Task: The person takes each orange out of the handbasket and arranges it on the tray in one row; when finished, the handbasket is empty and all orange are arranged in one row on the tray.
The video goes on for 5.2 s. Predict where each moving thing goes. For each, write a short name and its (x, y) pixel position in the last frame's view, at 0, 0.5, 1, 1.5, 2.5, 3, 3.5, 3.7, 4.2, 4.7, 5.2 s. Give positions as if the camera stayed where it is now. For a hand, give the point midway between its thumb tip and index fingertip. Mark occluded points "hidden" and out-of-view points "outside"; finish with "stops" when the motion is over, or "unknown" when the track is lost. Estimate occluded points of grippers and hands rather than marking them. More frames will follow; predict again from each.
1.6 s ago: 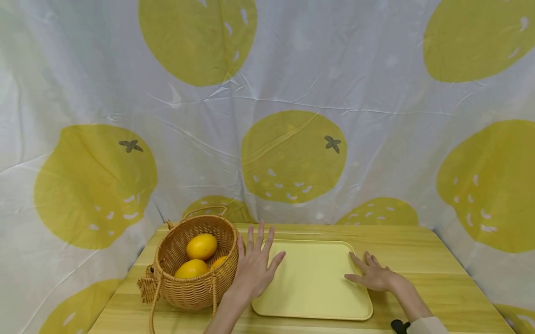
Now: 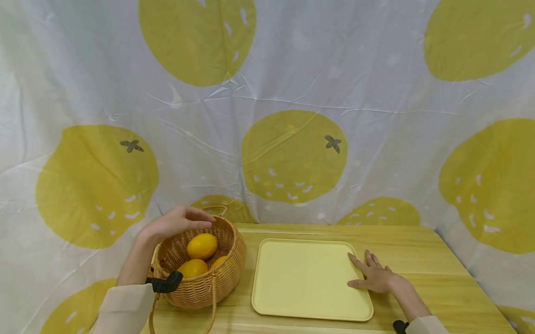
orange: (202, 246) (202, 246) (203, 246) (203, 246) (206, 245) (210, 231) (215, 215) (223, 214) (248, 213) (273, 228) (281, 239)
left hand: (207, 223) (213, 231) (203, 244) (203, 244) (209, 241) (209, 227) (208, 211) (215, 209) (244, 209) (271, 222) (279, 232)

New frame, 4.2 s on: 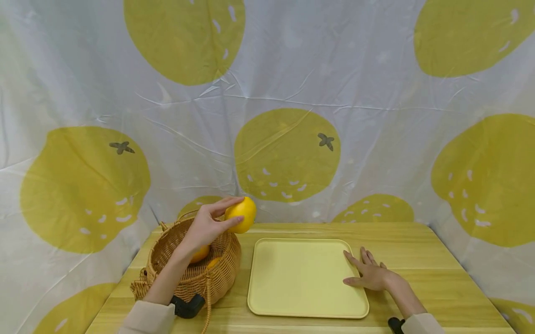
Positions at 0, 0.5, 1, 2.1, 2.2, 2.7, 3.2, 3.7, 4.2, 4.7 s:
orange: (240, 214) (267, 228) (275, 239) (267, 245) (268, 246) (267, 246) (266, 244) (274, 243) stops
left hand: (237, 210) (265, 222) (274, 232) (265, 236) (265, 236) (264, 236) (261, 235) (264, 235) (260, 230) (219, 206)

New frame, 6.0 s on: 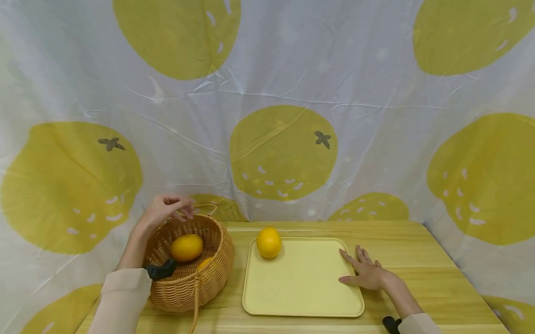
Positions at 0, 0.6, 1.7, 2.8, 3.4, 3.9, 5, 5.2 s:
left hand: (187, 206) (192, 239) (190, 243) (192, 244) (191, 245) (191, 245) (193, 245) (195, 239)

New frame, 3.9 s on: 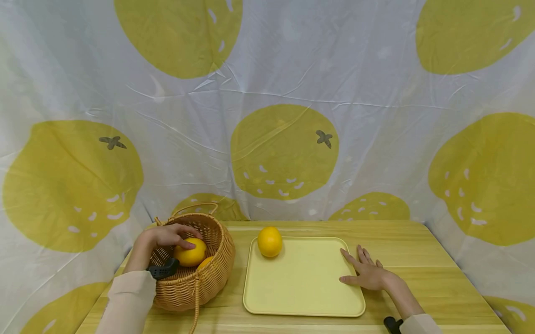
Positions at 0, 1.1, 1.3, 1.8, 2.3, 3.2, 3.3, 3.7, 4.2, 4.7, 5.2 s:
orange: (190, 251) (193, 250) (195, 244) (194, 227) (204, 213) (286, 239) (292, 240) (302, 244) (291, 246) stops
left hand: (192, 244) (194, 244) (196, 238) (191, 221) (198, 207) (284, 234) (290, 236) (301, 239) (290, 240) (287, 245) (293, 248)

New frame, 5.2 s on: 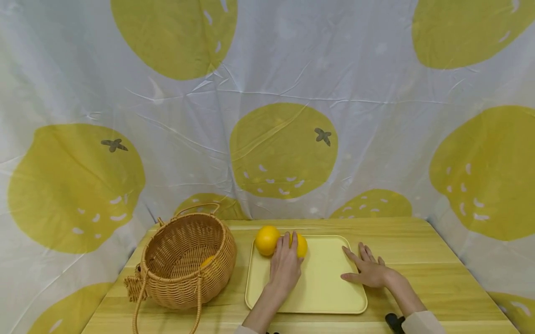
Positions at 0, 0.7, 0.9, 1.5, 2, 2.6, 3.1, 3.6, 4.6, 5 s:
orange: (294, 247) (288, 239) stops
left hand: (293, 247) (287, 236) (286, 235) (285, 233) (284, 233) (285, 231) (266, 217) (206, 201) (200, 241) (199, 252)

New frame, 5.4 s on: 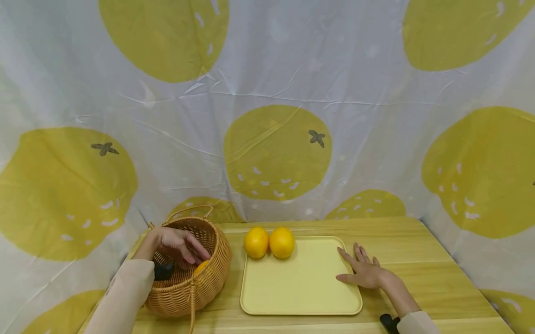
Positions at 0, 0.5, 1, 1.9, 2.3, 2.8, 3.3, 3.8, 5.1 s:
orange: (201, 267) (203, 267) (197, 272) (183, 279) (183, 279) (184, 278) (189, 274) (197, 258) (188, 233)
left hand: (195, 260) (199, 261) (192, 264) (183, 275) (183, 276) (186, 277) (190, 270) (193, 253) (182, 227)

